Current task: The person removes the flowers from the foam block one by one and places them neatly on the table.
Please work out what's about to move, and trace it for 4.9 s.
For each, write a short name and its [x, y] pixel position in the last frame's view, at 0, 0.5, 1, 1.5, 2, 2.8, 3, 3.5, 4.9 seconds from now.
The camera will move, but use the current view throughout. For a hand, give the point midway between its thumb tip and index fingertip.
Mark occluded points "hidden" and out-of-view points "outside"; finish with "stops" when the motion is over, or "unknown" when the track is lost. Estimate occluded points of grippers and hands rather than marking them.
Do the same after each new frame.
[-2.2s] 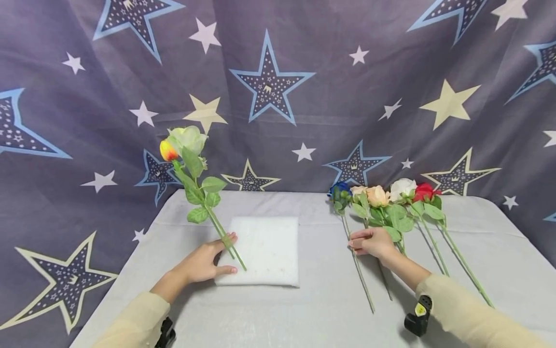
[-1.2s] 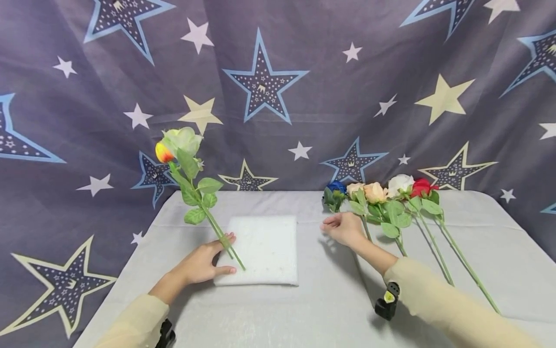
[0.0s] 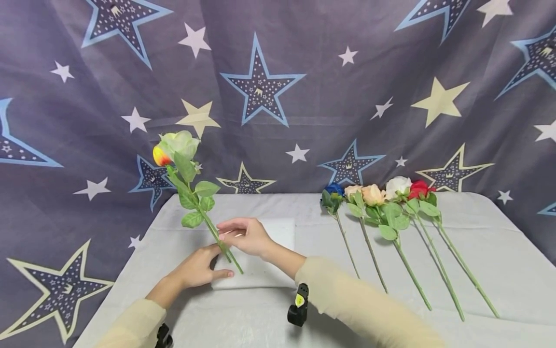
pale green rose: [198, 199] [198, 200] [193, 202] [207, 198] [219, 197] [238, 191] [240, 188] [249, 193] [309, 215]
right hand: [215, 232] [212, 234] [209, 237] [215, 238] [222, 239] [232, 230] [236, 227] [249, 223] [303, 233]

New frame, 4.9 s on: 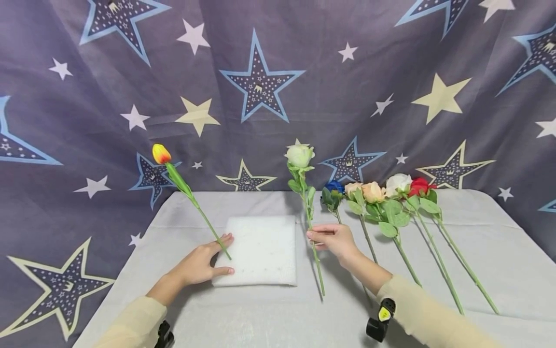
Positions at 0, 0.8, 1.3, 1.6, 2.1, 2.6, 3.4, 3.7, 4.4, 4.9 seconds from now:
pale green rose: [308, 213] [329, 231] stops
yellow-orange tulip: [191, 197] [191, 197] [191, 197] [191, 197] [191, 197] [191, 197] [191, 197] [188, 200] [184, 249] [243, 253]
right hand: [303, 231] [325, 247] [325, 241] [320, 232] [290, 222] [250, 223] [210, 231] [204, 233] [207, 256] [231, 254]

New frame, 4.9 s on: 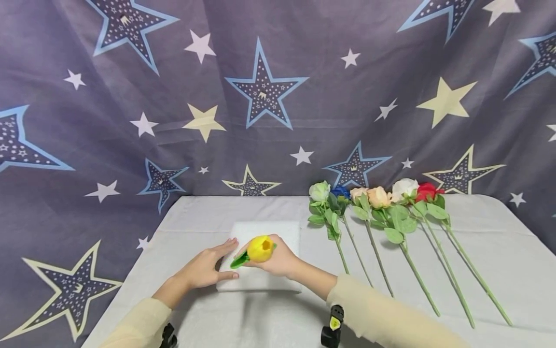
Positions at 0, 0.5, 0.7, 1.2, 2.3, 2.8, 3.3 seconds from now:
yellow-orange tulip: [246, 256] [259, 244] [261, 239] [261, 231] [286, 216] [309, 229] hidden
right hand: [235, 257] [242, 250] [241, 248] [242, 244] [278, 227] [302, 233] unknown

